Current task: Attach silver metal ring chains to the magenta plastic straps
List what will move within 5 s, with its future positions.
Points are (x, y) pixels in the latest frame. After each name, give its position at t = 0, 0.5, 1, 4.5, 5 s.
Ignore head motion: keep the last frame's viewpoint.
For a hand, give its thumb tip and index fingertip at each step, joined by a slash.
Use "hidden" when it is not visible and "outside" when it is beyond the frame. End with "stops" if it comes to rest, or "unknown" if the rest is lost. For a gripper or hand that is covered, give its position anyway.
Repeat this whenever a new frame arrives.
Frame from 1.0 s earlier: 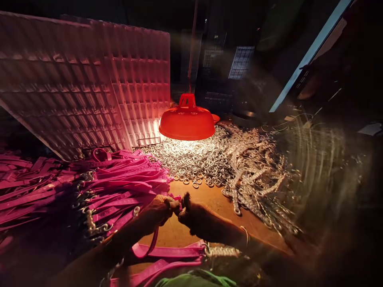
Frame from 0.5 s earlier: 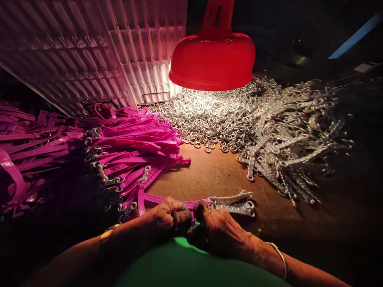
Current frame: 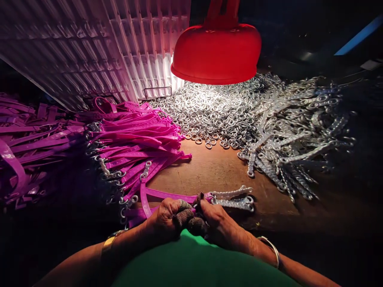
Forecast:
magenta plastic strap: (144, 201) (143, 200) (181, 196) hidden hidden
bunch of magenta straps with chains: (194, 202) (194, 202) (189, 202) (182, 201) (182, 201)
left hand: (199, 212)/(191, 228) (199, 206)/(194, 216) (159, 192)/(158, 196) unknown

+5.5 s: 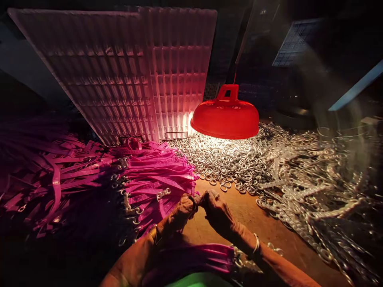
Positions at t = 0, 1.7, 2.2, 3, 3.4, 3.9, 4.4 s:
magenta plastic strap: (162, 210) (166, 215) (163, 217) (165, 243) (164, 236) (199, 251) hidden
bunch of magenta straps with chains: (203, 257) (203, 257) (203, 257) (203, 257) (203, 257) (203, 263) (179, 261)
left hand: (197, 206)/(193, 213) (211, 204)/(206, 209) (222, 240)/(205, 249) (229, 279)/outside (211, 245)/(201, 255) (173, 243)/(173, 249) (155, 220)/(162, 198)
right hand: (210, 209)/(202, 205) (207, 199)/(208, 201) (217, 263)/(212, 258) outside/(209, 273) (215, 255)/(218, 259) (238, 251)/(238, 254) (181, 210)/(169, 202)

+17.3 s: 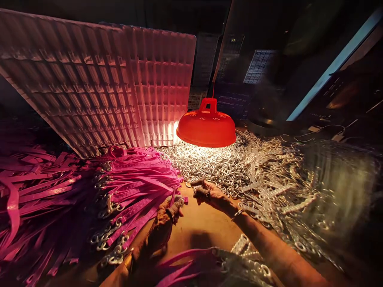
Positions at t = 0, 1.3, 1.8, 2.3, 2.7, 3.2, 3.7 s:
magenta plastic strap: (174, 198) (178, 204) (180, 209) (181, 198) (173, 229) (177, 244) (177, 247)
silver ring chain: hidden hidden hidden (187, 213) (214, 230) (212, 244) (218, 237)
right hand: (197, 187)/(192, 185) (185, 209)/(182, 203) (189, 216)/(187, 215) (200, 187)/(198, 190) (198, 191)/(194, 189) (195, 200)/(191, 203) (191, 203)/(191, 204)

